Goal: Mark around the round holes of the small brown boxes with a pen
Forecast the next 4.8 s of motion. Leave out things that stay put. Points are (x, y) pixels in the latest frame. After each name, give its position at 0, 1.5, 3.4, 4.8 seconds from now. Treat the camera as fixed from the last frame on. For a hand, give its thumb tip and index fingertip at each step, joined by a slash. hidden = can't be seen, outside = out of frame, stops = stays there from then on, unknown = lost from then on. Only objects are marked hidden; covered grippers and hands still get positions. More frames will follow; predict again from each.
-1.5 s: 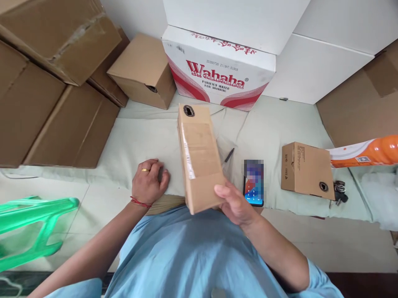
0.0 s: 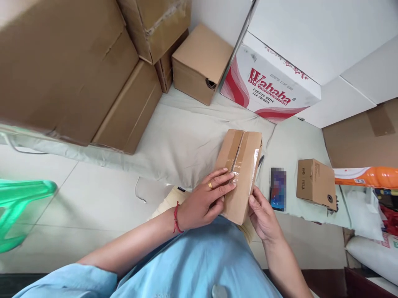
long taped brown box: (239, 174) (233, 168) (249, 167) (244, 203)
left hand: (222, 197)/(240, 186) (225, 181)/(222, 170) (218, 172)/(222, 171) (208, 161)/(211, 168)
right hand: (250, 195)/(243, 181) (267, 197)/(251, 177) (281, 183)/(270, 178) (270, 236)/(304, 233)

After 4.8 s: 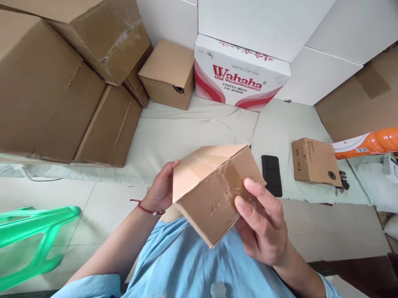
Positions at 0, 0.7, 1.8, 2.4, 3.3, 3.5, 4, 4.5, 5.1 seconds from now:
long taped brown box: (215, 190) (215, 169) (191, 170) (194, 176) (184, 176) stops
black and clear pen: (247, 152) (247, 152) (247, 152) (240, 156) (247, 159) (243, 166) (239, 166) (239, 172) (246, 161)
left hand: (182, 159)/(190, 165) (180, 165)/(171, 149) unknown
right hand: (240, 217)/(244, 202) (254, 185)/(248, 177) (232, 171)/(232, 150) (247, 158)/(243, 159) (231, 151)/(228, 151) (233, 154)/(228, 154) (228, 153)/(223, 153) (226, 159)/(222, 161) (231, 151)/(229, 152)

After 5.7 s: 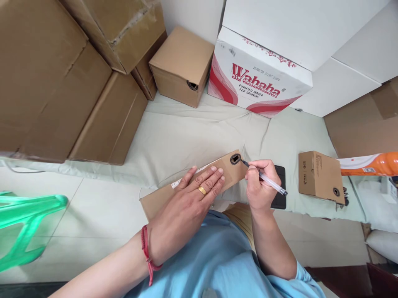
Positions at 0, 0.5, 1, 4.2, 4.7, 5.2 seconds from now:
long taped brown box: (192, 185) (192, 186) (192, 185) (162, 48) stops
black and clear pen: (264, 177) (255, 187) (258, 186) (250, 169) stops
left hand: (208, 196)/(225, 181) (209, 196)/(226, 181) (209, 195)/(225, 181) (171, 169)/(168, 169) (177, 167)/(168, 178) (179, 174)/(180, 167)
right hand: (252, 167)/(248, 168) (243, 172)/(237, 174) (247, 171)/(243, 171) unknown

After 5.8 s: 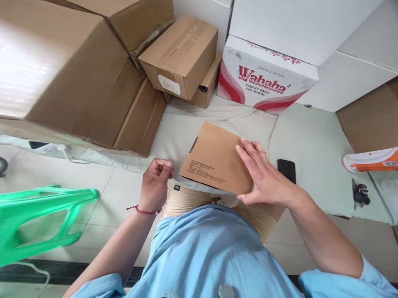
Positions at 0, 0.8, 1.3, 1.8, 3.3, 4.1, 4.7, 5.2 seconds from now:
small flat printed brown box: (219, 159) (212, 137) (213, 150) (218, 146) (251, 178) (231, 179) (233, 172) (220, 172)
left hand: (175, 162)/(168, 169) (204, 186)/(204, 168) (199, 169)/(187, 159) (189, 165)/(192, 162) (212, 188)/(215, 162) (201, 183)/(201, 162) (197, 165)/(198, 170) (190, 161)/(188, 165)
right hand: (239, 195)/(236, 145) (241, 150)/(244, 154) (240, 163)/(241, 159) (242, 187)/(247, 160) (284, 179)/(277, 169) (273, 180)/(277, 172) (273, 186)/(272, 168) (257, 188)/(255, 169)

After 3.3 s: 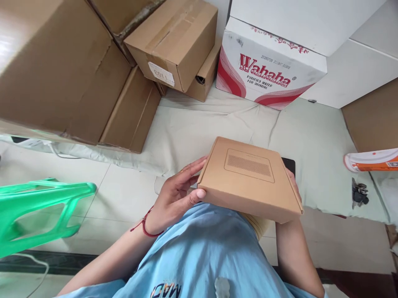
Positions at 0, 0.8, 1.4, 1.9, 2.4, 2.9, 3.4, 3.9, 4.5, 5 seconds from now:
small flat printed brown box: (250, 178) (229, 178) (231, 171) (217, 171) (209, 179) (212, 164) (216, 163) stops
black and clear pen: (259, 157) (259, 157) (259, 157) (259, 157) (256, 156) (318, 163) (256, 161) (250, 161) (247, 162) (247, 162)
left hand: (207, 190)/(211, 161) (197, 182)/(197, 160) (193, 163)/(194, 168) (185, 159)/(184, 162) (181, 153)/(179, 164) (190, 161)/(188, 144) (220, 172)/(223, 158) stops
right hand: (284, 180)/(277, 168) (272, 181)/(278, 173) (273, 188)/(272, 168) (256, 189)/(255, 168) (258, 161)/(252, 159) (296, 155)/(302, 162) (241, 153)/(241, 153) (240, 154)/(240, 154) (235, 154)/(235, 154) (235, 154)/(235, 153)

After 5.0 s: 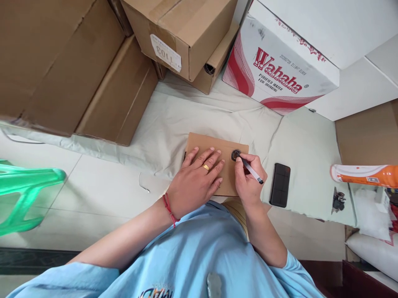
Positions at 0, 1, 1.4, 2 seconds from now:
black and clear pen: (250, 169) (254, 177) (250, 176) (266, 179)
right hand: (240, 159)/(239, 158) (242, 167)/(242, 167) (239, 165)/(238, 166) (263, 175)/(263, 166)

